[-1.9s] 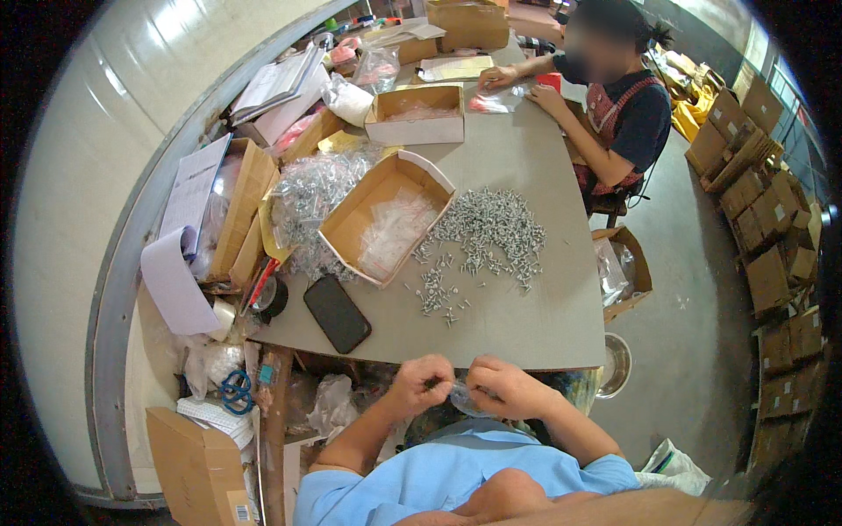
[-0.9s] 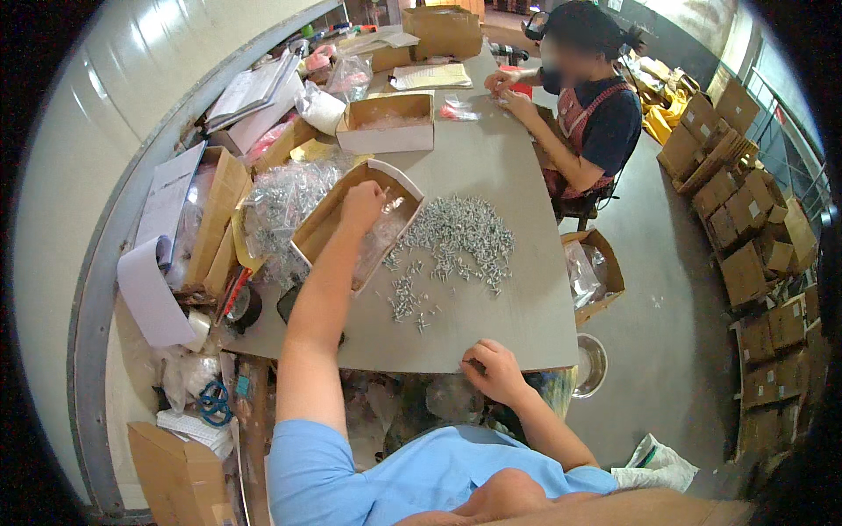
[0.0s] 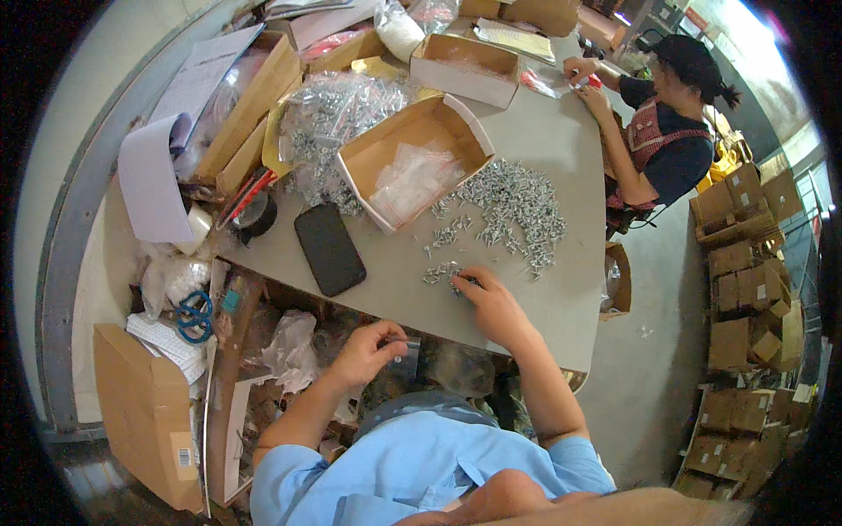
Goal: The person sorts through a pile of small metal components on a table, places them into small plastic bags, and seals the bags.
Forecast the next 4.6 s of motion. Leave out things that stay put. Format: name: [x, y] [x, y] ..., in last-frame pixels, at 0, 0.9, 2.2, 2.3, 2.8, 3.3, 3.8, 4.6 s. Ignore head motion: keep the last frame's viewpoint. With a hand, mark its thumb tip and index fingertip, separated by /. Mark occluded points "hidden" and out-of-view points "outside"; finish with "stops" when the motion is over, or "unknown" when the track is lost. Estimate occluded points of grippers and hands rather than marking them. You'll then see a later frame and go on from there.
small clear plastic bag: [405, 352] [431, 387] [454, 388] stops
bunch of small metal screws: [455, 283] [486, 310] [467, 344] hidden hidden hidden hidden hidden
left hand: [405, 345]/[406, 339] [427, 393]/[425, 383] [471, 401]/[475, 381] [468, 402]/[472, 384] [466, 405]/[468, 383] stops
right hand: [480, 305]/[456, 281] [489, 320]/[491, 296] [470, 344]/[468, 333] [476, 318]/[475, 307] [467, 333]/[467, 325] [459, 279]/[464, 269] [471, 328]/[471, 323] [453, 294]/[456, 288]

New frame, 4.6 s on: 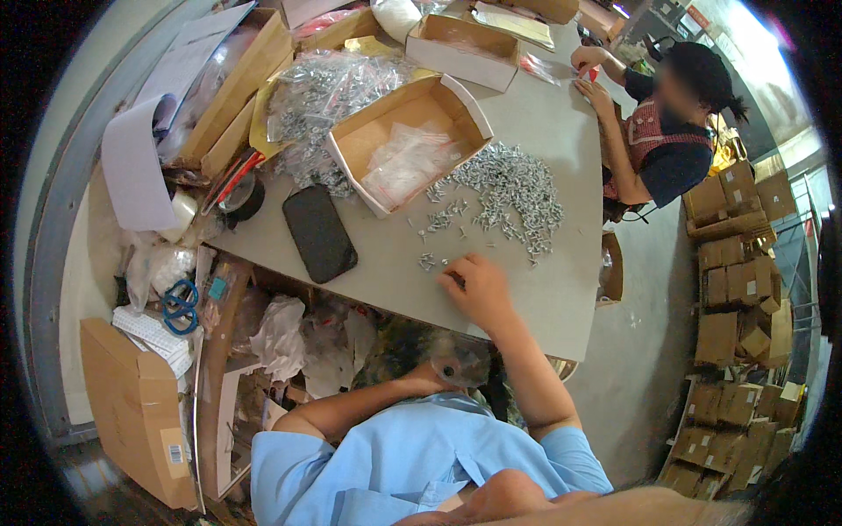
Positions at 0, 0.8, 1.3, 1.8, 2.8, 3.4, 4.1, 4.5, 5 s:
small clear plastic bag: [449, 372] [441, 368] [414, 356] [452, 338] [453, 327] [457, 329] hidden hidden hidden
left hand: [461, 389]/[457, 373] [454, 381]/[459, 361] [431, 387]/[441, 348] [446, 341]/[442, 336] [447, 320]/[449, 317] [447, 327]/[445, 322] [402, 114]/[397, 102] [437, 147]/[431, 138] [424, 135]/[425, 129]
right hand: [448, 280]/[451, 275] [454, 334]/[455, 327] [429, 371]/[427, 362] [460, 348]/[466, 336] [469, 330]/[472, 327] [477, 336]/[480, 327] [483, 309]/[486, 304] [483, 313]/[485, 306] [428, 306]/[426, 279]

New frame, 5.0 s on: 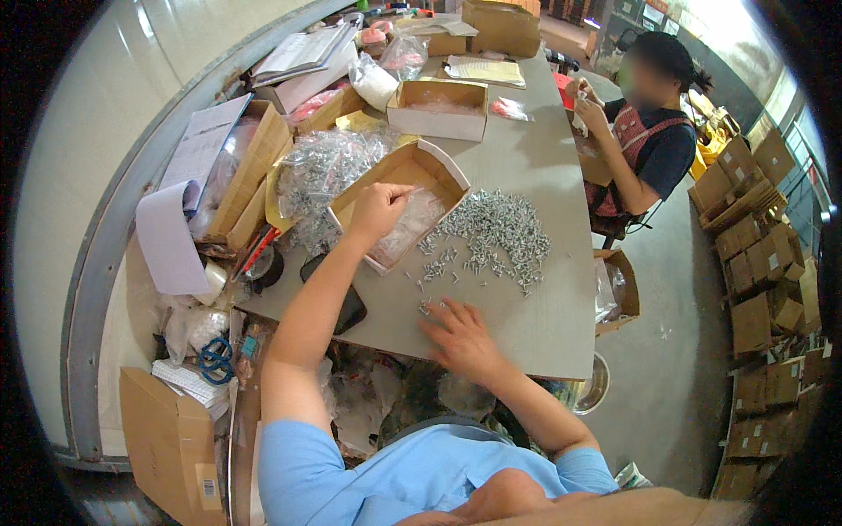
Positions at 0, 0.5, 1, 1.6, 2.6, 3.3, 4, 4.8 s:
small clear plastic bag: [414, 200] [400, 306] [417, 391] [446, 412] [453, 413] [465, 409] stops
bunch of small metal screws: hidden [473, 259] [487, 317] [485, 335] [485, 351] hidden hidden hidden
left hand: [407, 197]/[409, 190] [394, 297]/[399, 291] [421, 385]/[422, 382] [455, 422]/[456, 413] [457, 425]/[463, 412] [481, 425]/[476, 406] [481, 423]/[477, 401] [480, 425]/[478, 409]
right hand: [433, 346]/[427, 322] [440, 288]/[451, 255] [470, 336]/[495, 296] [487, 362]/[498, 323] [480, 349]/[483, 340] [483, 328]/[483, 319] [466, 314]/[470, 304] [475, 294]/[478, 276]

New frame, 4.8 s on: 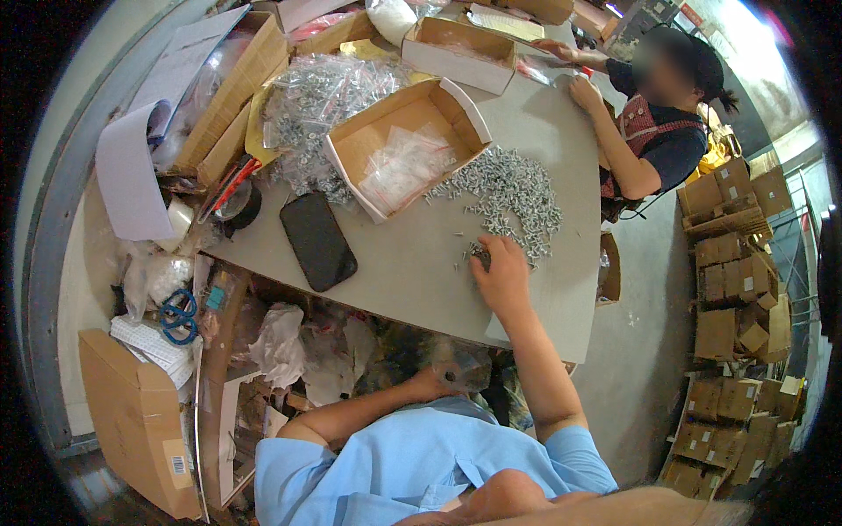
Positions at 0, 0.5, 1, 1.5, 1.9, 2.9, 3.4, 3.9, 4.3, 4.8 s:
small clear plastic bag: [449, 377] [450, 377] [449, 375] [442, 375] [437, 374] [459, 350] hidden hidden hidden hidden
left hand: [461, 394]/[459, 377] [463, 391]/[459, 379] [460, 390]/[460, 372] [460, 387]/[458, 371] [454, 382]/[450, 372] [458, 348]/[453, 341] [369, 132]/[361, 130] [432, 142]/[428, 135] [422, 132]/[420, 123] [411, 137]/[389, 134]
right hand: [478, 258]/[485, 240] [480, 269]/[486, 263] [470, 254]/[471, 242] [471, 351]/[469, 342] [472, 347]/[472, 338] [466, 358]/[472, 348] [490, 327]/[495, 325] [495, 326]/[500, 324] [515, 307]/[518, 291] [490, 262]/[490, 232]

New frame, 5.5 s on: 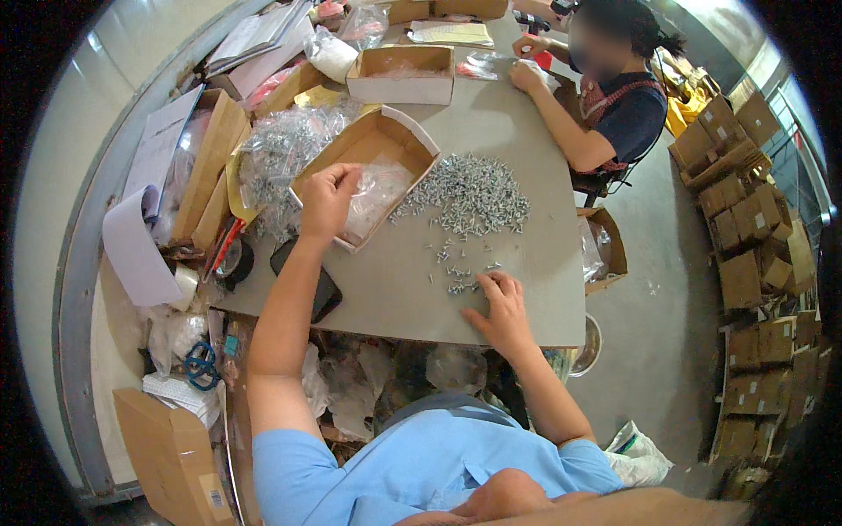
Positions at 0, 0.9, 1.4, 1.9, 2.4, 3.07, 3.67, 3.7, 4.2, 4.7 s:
small clear plastic bag: [364, 183] [436, 391] [454, 387] [456, 386] [459, 385] [459, 384] [459, 386] [459, 386] [458, 384] [452, 375]
bunch of small metal screws: [474, 284] [470, 305] [460, 349] hidden hidden hidden hidden hidden hidden hidden
left hand: [361, 171]/[359, 172] [438, 405]/[433, 393] [471, 402]/[470, 383] [475, 401]/[476, 382] [474, 400]/[469, 381] [472, 399]/[466, 380] [475, 401]/[472, 383] [475, 401]/[472, 383] [472, 399]/[469, 381] [469, 380]/[462, 376]
right hand: [471, 311]/[481, 276] [469, 308]/[468, 293] [460, 351]/[459, 337] [453, 338]/[453, 327] [465, 283]/[466, 273] [452, 274]/[450, 254] [440, 313]/[440, 304] [442, 307]/[442, 298] [445, 299]/[449, 291] [457, 345]/[458, 341]

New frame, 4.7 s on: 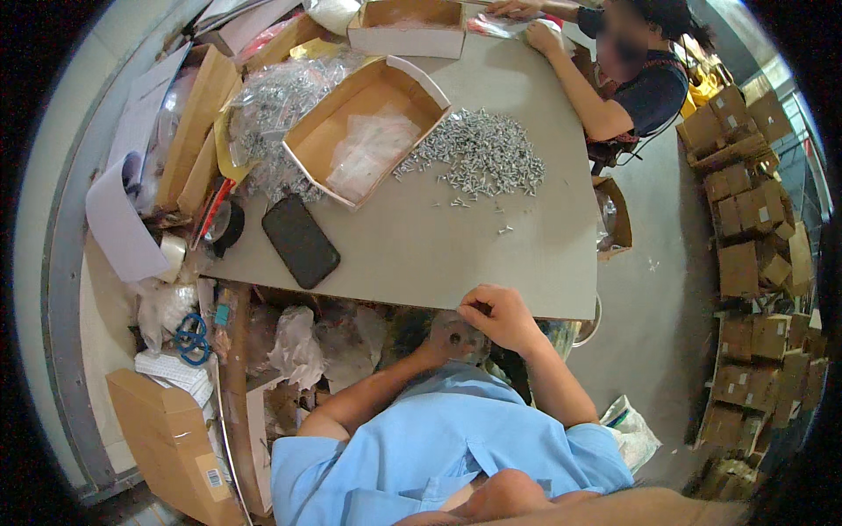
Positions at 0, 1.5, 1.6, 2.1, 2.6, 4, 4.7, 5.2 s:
small clear plastic bag: hidden hidden hidden [374, 158] [371, 185] [458, 355] stops
bunch of small metal screws: hidden hidden hidden [496, 225] [465, 246] [481, 263] hidden hidden
left hand: [472, 348]/[465, 344] [305, 120]/[305, 122] [339, 113]/[334, 111] [369, 158]/[368, 156] [369, 185]/[363, 190] [473, 372]/[470, 346] [477, 373]/[472, 346] [478, 376]/[475, 353]
right hand: [464, 313]/[464, 308] [493, 294]/[495, 289] [503, 274]/[506, 270] [488, 230]/[495, 213] [471, 235]/[468, 224] [478, 265]/[475, 248] [466, 214]/[461, 205] [444, 238]/[443, 231]

